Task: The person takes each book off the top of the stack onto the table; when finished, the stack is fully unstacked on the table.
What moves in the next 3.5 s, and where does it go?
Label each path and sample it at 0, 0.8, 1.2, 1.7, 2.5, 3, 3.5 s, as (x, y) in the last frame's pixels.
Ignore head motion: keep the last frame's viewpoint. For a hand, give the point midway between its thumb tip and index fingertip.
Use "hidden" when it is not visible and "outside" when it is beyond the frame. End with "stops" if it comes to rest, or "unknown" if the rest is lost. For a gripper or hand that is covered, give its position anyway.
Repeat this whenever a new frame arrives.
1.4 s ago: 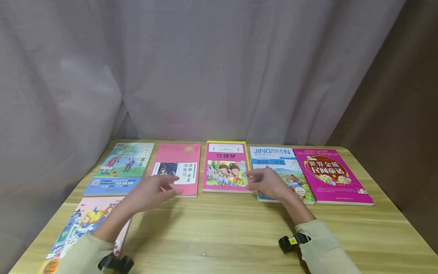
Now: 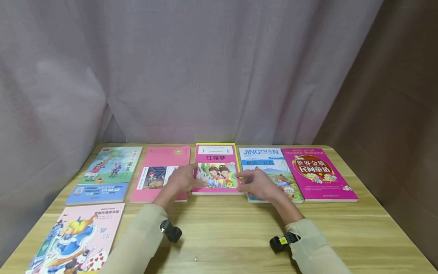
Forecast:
pink illustrated book titled 红楼梦: (216, 169) (214, 170) (206, 177) (201, 178) (186, 183) (170, 210) hidden
left hand: (209, 173) (205, 169) (198, 172) (193, 172) (176, 179) (152, 209) unknown

